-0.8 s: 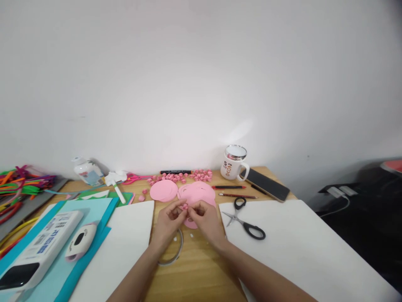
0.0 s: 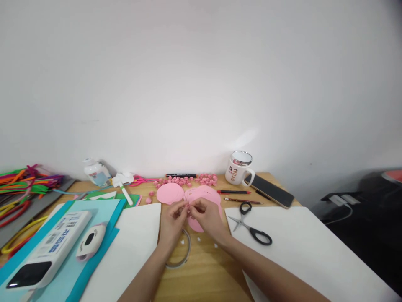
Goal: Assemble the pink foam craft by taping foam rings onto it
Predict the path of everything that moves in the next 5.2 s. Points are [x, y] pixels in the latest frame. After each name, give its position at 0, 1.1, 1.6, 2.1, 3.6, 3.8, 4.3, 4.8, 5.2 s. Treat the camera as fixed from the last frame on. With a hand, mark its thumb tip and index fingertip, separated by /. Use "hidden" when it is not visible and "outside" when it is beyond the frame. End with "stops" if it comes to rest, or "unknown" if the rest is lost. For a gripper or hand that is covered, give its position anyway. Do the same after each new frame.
small pink rolled foam bud: [188, 207] hidden hidden hidden [187, 207] [189, 209] [194, 210] [195, 210] [196, 212]
pink spiral-cut foam ring: [205, 195] [205, 195] [205, 195] [209, 210] [198, 220] [197, 223] [196, 229] stops
left hand: [189, 208]/[190, 203] [196, 219]/[194, 211] [202, 231]/[203, 219] unknown
right hand: [191, 208]/[190, 210] [180, 214]/[174, 212] unknown

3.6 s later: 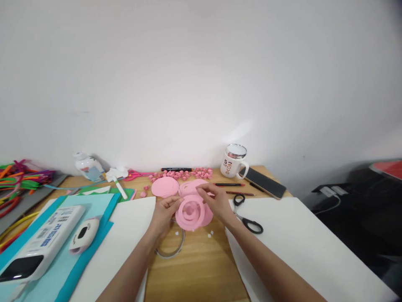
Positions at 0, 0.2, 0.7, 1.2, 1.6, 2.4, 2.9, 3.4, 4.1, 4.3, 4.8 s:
small pink rolled foam bud: [180, 200] [181, 202] [186, 202] [187, 203] [189, 205] stops
pink spiral-cut foam ring: [190, 212] [189, 215] [189, 221] [189, 219] [187, 221] [189, 222] [190, 222] [189, 222] [190, 222] [190, 222] [190, 226]
left hand: [185, 200]/[185, 202] [185, 200]/[186, 204] [189, 203]/[189, 206] [191, 204]/[190, 208] [190, 205]/[189, 209] [192, 205]/[190, 209] [193, 207]/[191, 211] [192, 205]/[190, 210] [193, 205]/[191, 209] [193, 205]/[192, 210] [193, 207]/[191, 217]
right hand: [199, 190]/[197, 191] [194, 196]/[192, 198] [193, 203]/[192, 201] [196, 200]/[193, 198] [194, 208]/[192, 201] [195, 203]/[194, 198] [195, 204]/[196, 196] [195, 207]/[193, 196] [194, 206]/[194, 194] [194, 207]/[196, 196] [191, 215]/[195, 203]

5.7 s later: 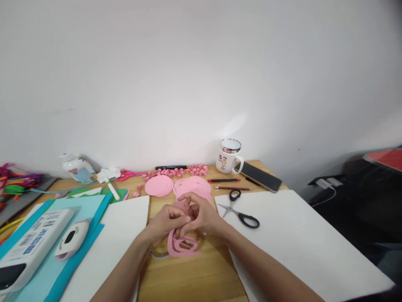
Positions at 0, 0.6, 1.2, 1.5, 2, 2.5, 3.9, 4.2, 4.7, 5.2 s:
small pink rolled foam bud: [183, 204] [183, 203] [184, 200] [183, 200] [183, 199] [179, 197] [177, 197] [178, 199] stops
pink spiral-cut foam ring: [183, 242] [184, 226] [186, 216] [187, 215] [187, 213] [185, 209] [184, 206] [187, 215] stops
left hand: [191, 219]/[182, 233] [186, 205]/[180, 219] [186, 204]/[186, 213] [184, 203]/[183, 217] [184, 202]/[183, 217] [181, 200]/[180, 212] [180, 200]/[181, 201] [181, 200]/[181, 209] stops
right hand: [180, 237]/[179, 202] [185, 211]/[184, 203] [188, 201]/[187, 198] [191, 198]/[190, 194] [191, 200]/[194, 197] [193, 196]/[192, 192] [197, 192]/[196, 189] stops

